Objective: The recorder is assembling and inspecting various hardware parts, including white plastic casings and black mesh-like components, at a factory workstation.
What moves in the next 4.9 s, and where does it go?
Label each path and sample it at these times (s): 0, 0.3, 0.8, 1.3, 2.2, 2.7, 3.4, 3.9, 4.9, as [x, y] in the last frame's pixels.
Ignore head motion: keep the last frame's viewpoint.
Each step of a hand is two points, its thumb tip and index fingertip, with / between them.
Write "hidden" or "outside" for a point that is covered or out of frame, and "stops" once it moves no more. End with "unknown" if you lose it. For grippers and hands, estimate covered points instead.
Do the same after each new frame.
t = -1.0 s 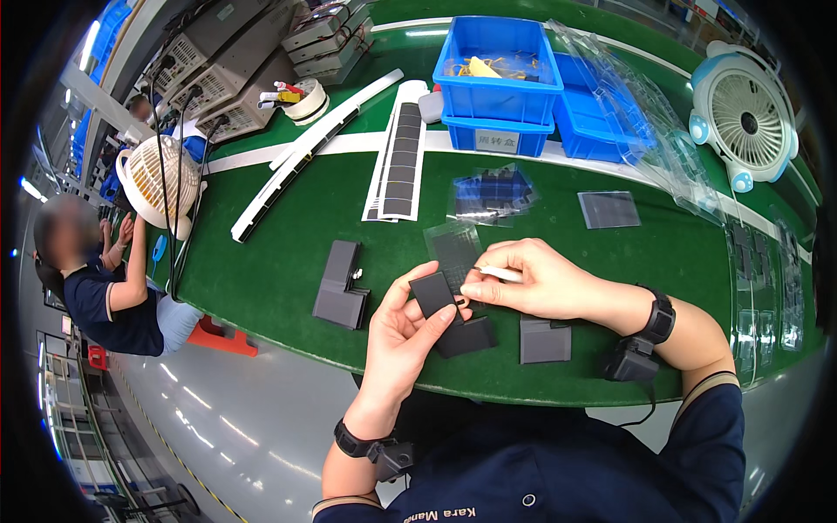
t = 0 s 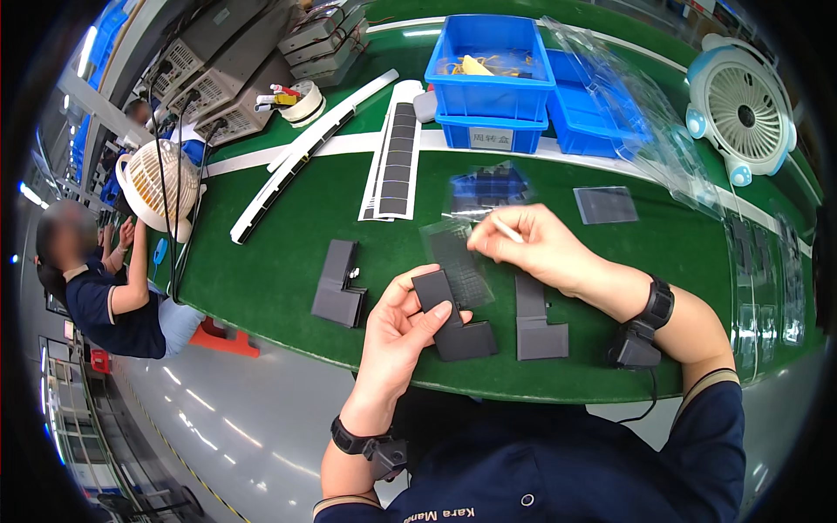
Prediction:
black L-shaped plastic part: [449, 320] [523, 321] [537, 324] [500, 316] [463, 309] [462, 311] [538, 331] stops
clear sheet of small black stickers: [456, 260] [456, 260] [456, 260] [456, 260] [456, 260] [456, 260] [456, 260] [459, 267] [456, 299]
white tweezers: [506, 230] [524, 184] [517, 192] [515, 214] [506, 255] [504, 255] [507, 223] [509, 201] [486, 246]
left hand: [450, 307]/[440, 267] [517, 303]/[512, 262] [531, 302]/[530, 272] [477, 298]/[471, 257] [438, 289]/[428, 249] [438, 290]/[431, 254] [484, 284]/[487, 242] [463, 293]/[438, 209] [456, 272]/[461, 259]
right hand: [478, 244]/[474, 251] [496, 185]/[488, 183] [488, 195]/[482, 194] [484, 236]/[489, 250] [482, 293]/[473, 294] [482, 297]/[474, 296] [503, 168]/[478, 175] [490, 203]/[483, 210] [480, 258]/[492, 242]

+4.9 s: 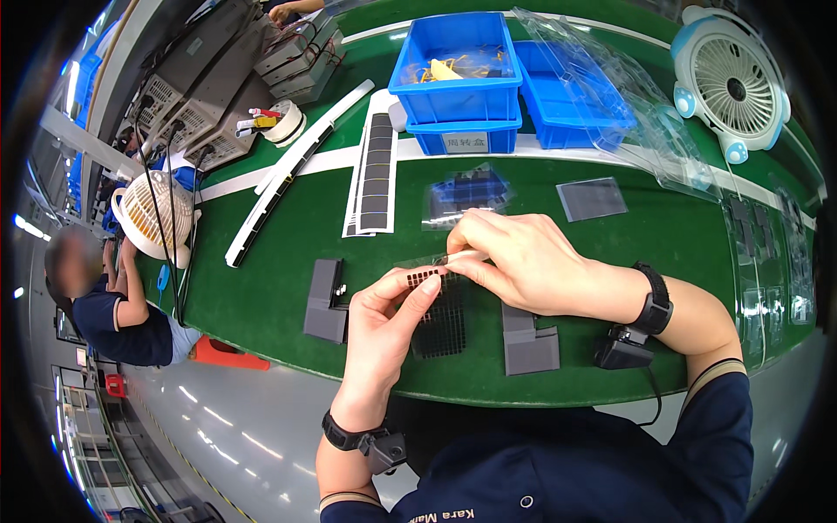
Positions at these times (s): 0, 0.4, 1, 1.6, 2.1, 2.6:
black L-shaped plastic part: [323, 302] [323, 302] [323, 302] [323, 302] [330, 301] [343, 305]
clear sheet of small black stickers: [437, 311] [438, 311] [437, 313] [428, 292] [426, 261] [426, 262]
white tweezers: [463, 256] hidden hidden [481, 252] [484, 256] [484, 264]
left hand: [436, 283]/[441, 270] [438, 289]/[442, 274] [433, 292]/[436, 276] [418, 273]/[395, 231] [333, 297]/[307, 285] [343, 311]/[337, 296]
right hand: [458, 269]/[469, 251] [459, 271]/[468, 258] [455, 275]/[464, 263] [451, 268]/[476, 262] [455, 272]/[468, 266] [455, 281]/[463, 276]

